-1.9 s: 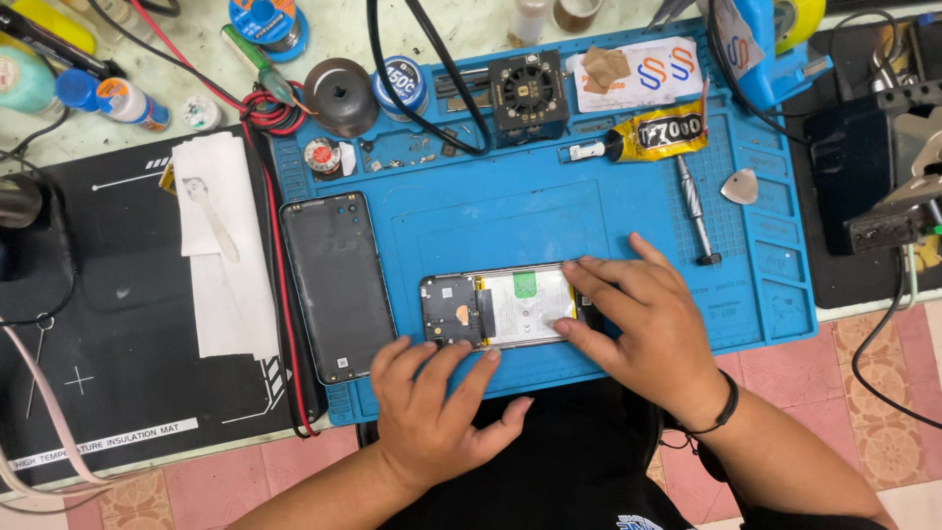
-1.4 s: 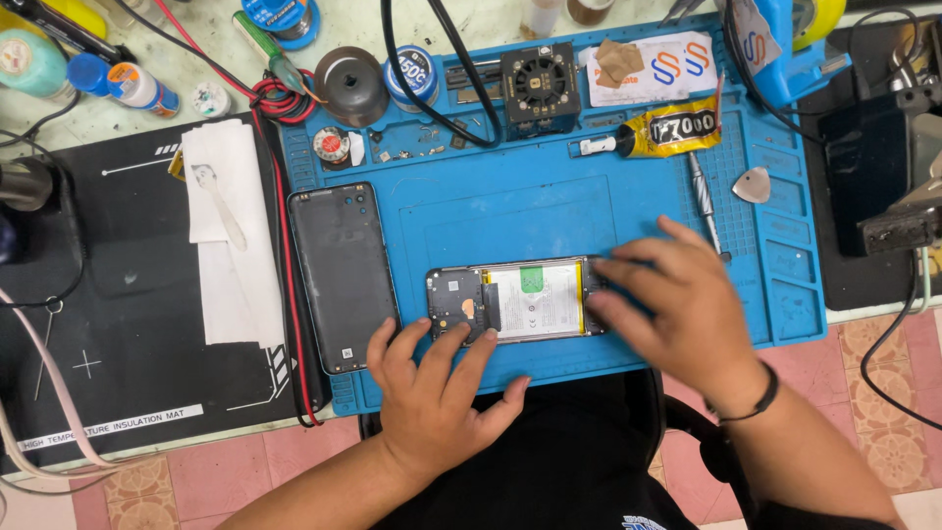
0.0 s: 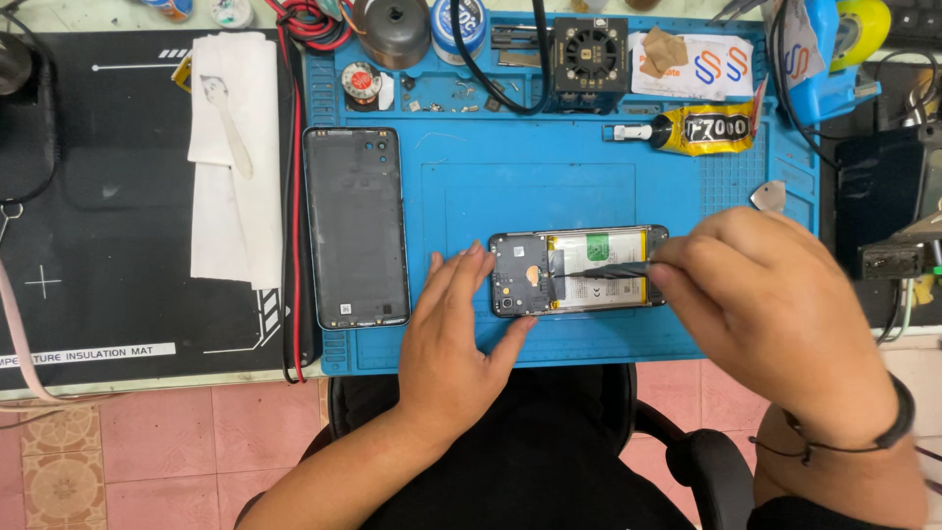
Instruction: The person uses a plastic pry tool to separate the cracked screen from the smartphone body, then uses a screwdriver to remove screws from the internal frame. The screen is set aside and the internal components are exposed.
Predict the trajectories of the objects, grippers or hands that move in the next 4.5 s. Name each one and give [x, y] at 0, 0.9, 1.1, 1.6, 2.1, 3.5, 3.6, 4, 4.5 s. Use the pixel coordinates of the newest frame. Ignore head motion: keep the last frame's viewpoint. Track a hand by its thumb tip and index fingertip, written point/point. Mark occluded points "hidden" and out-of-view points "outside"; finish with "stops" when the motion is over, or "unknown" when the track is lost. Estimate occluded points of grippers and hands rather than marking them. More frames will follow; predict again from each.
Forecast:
silver precision screwdriver: [630, 271] [585, 275] hidden hidden hidden [623, 299] [623, 300] [657, 257] [635, 245]
left hand: [529, 318]/[478, 247] [531, 317]/[488, 252] [529, 316]/[490, 253] [530, 317]/[494, 253] [538, 328]/[507, 273] [526, 326]/[518, 307] [523, 327]/[517, 311] [414, 278]/[404, 268] [437, 277]/[410, 228]
right hand: [656, 275]/[669, 261] [612, 288]/[635, 284] [593, 295]/[630, 292] [596, 293]/[570, 257] [600, 301]/[564, 253] [632, 299]/[626, 284] [633, 295]/[627, 282] [675, 257]/[677, 250] [648, 244]/[661, 232]

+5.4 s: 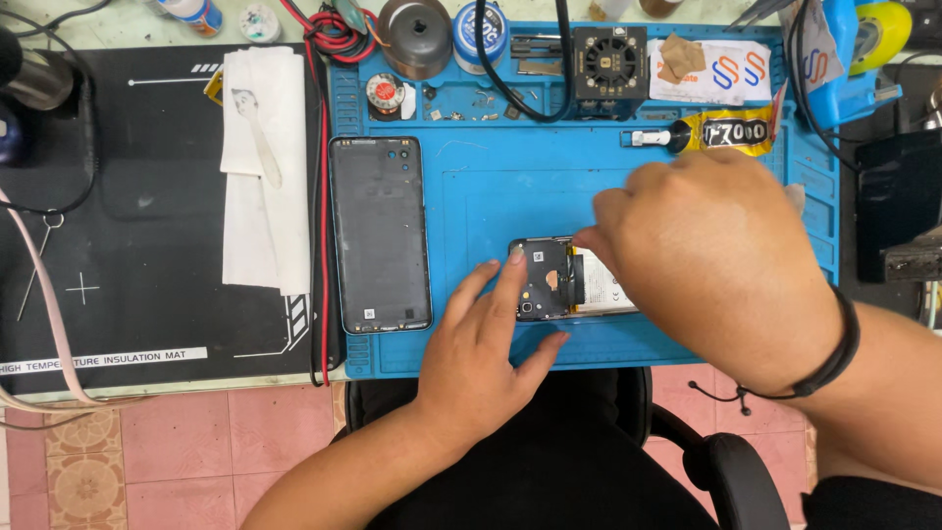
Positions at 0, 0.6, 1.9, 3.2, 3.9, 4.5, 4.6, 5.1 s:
silver precision screwdriver: hidden hidden [639, 288] hidden hidden hidden hidden [589, 279]
left hand: [557, 334]/[513, 253] [559, 337]/[502, 251] [534, 327]/[510, 285] [558, 344]/[483, 246] [567, 357]/[502, 255] [567, 352]/[510, 262] [558, 346]/[508, 267] [484, 314]/[439, 264]
right hand: [591, 244]/[627, 233] [607, 245]/[585, 211] [664, 292]/[660, 267] [559, 277]/[565, 263] [574, 273]/[539, 236] [567, 266]/[565, 235] [582, 259]/[577, 236] [613, 284]/[605, 261]

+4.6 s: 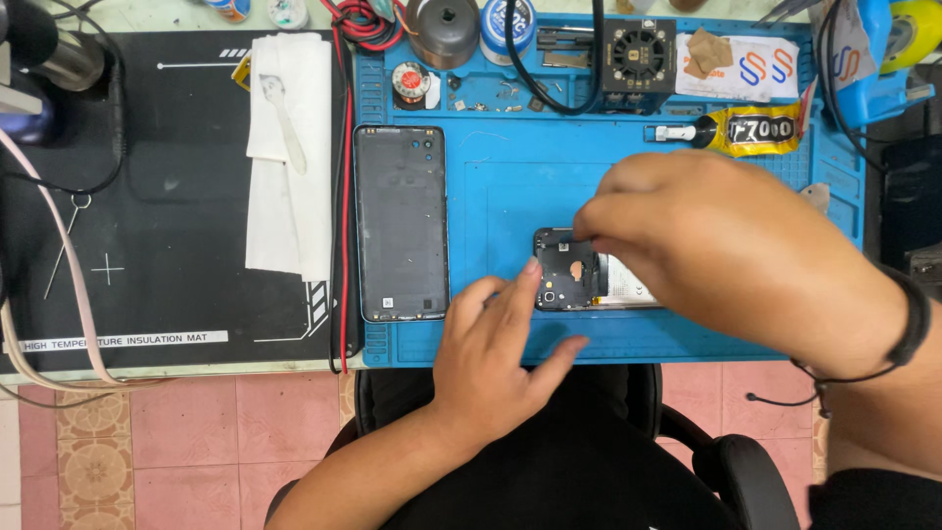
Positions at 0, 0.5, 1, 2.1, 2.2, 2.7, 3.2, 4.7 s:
silver precision screwdriver: hidden [606, 275] [615, 270] hidden hidden [656, 266] [639, 284] hidden
left hand: [574, 340]/[527, 260] [503, 306]/[463, 255] [426, 286]/[394, 228] [575, 344]/[520, 249] [575, 342]/[521, 250] [555, 335]/[528, 272] [493, 307]/[466, 253] [566, 342]/[512, 243]
right hand: [602, 254]/[598, 230] [630, 280]/[622, 257] [636, 283]/[641, 264] [598, 296]/[564, 250] [603, 296]/[562, 246] [689, 281]/[680, 256] [660, 295]/[652, 271] [593, 293]/[610, 280]

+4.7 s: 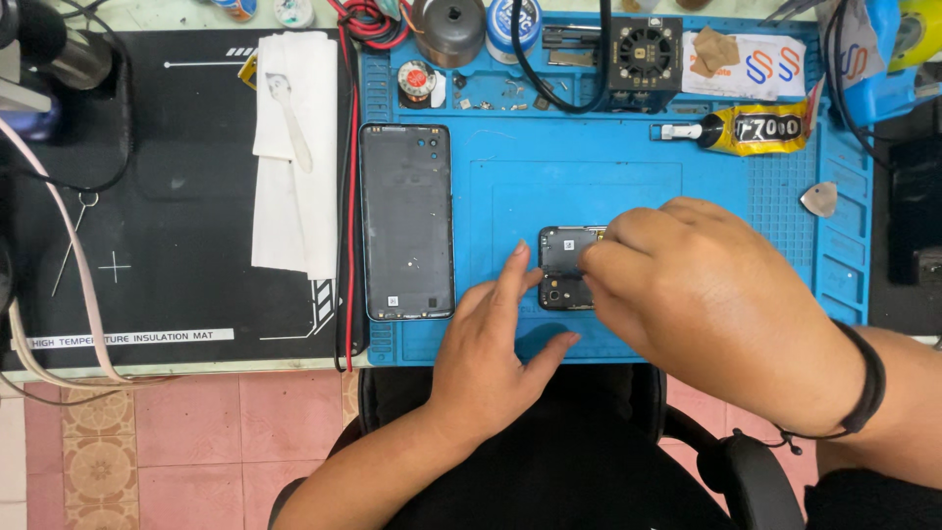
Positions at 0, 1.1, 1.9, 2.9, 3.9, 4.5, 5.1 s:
silver precision screwdriver: hidden hidden [631, 267] [639, 266] [603, 305] hidden hidden
left hand: [570, 340]/[517, 242] [574, 340]/[518, 243] [552, 328]/[494, 247] [394, 246]/[328, 164] [575, 340]/[522, 243] [562, 344]/[531, 247] [573, 340]/[532, 248]
right hand: [598, 292]/[614, 279] [607, 298]/[549, 257] [659, 268]/[649, 254] [667, 263]/[656, 254] [620, 320]/[633, 301] [586, 350]/[571, 333] [612, 339]/[570, 302]

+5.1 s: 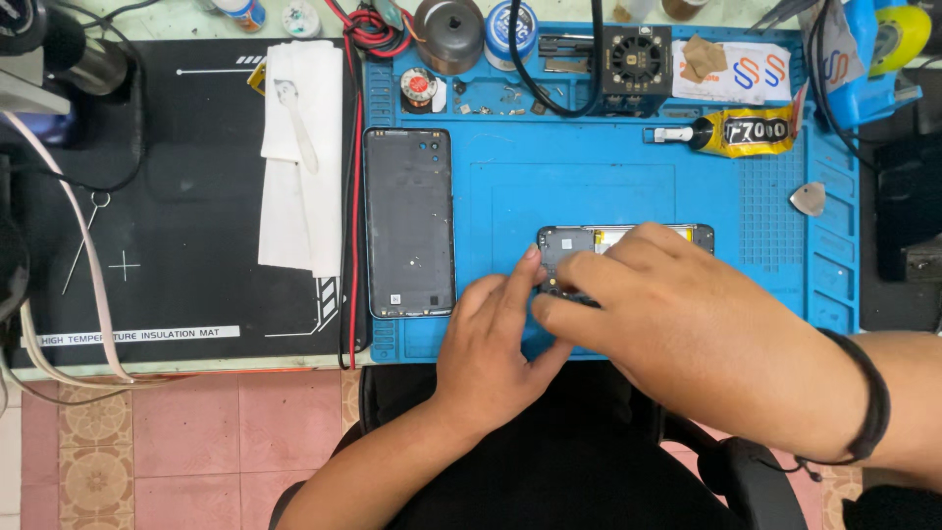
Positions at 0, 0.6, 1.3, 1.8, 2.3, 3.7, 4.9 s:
silver precision screwdriver: hidden [593, 295] [628, 296] [662, 301] [623, 306] hidden [642, 275]
left hand: [571, 336]/[529, 246] [574, 338]/[534, 252] [533, 320]/[499, 245] [422, 261]/[362, 189] [574, 348]/[524, 240] [576, 345]/[530, 242] [553, 326]/[519, 262]
right hand: [607, 332]/[566, 296] [635, 319]/[625, 297] [649, 301]/[650, 278] [674, 316]/[686, 292] [639, 328]/[651, 313] [619, 356]/[588, 301] [675, 260]/[664, 250]

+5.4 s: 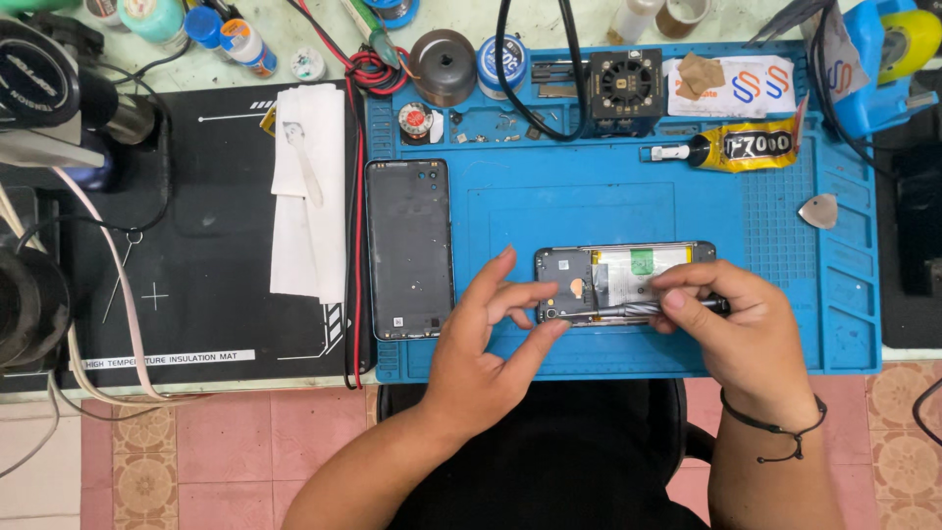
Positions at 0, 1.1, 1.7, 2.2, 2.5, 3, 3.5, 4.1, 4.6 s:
silver precision screwdriver: [645, 309] [660, 324] [627, 323] [621, 323] [618, 323] [619, 322] [636, 321] [661, 297] [649, 315]
left hand: [557, 332]/[509, 253] [568, 343]/[506, 243] [565, 335]/[505, 239] [568, 335]/[509, 238] [568, 335]/[508, 237] [573, 337]/[513, 239] [572, 339]/[518, 240] [559, 337]/[507, 252] [561, 332]/[526, 266]
right hand: [669, 297]/[658, 285] [670, 334]/[680, 306] [647, 337]/[654, 312] [640, 354]/[593, 302] [654, 356]/[616, 296] [649, 366]/[615, 308] [650, 352]/[638, 310] [685, 298]/[689, 281] [667, 320]/[671, 301]

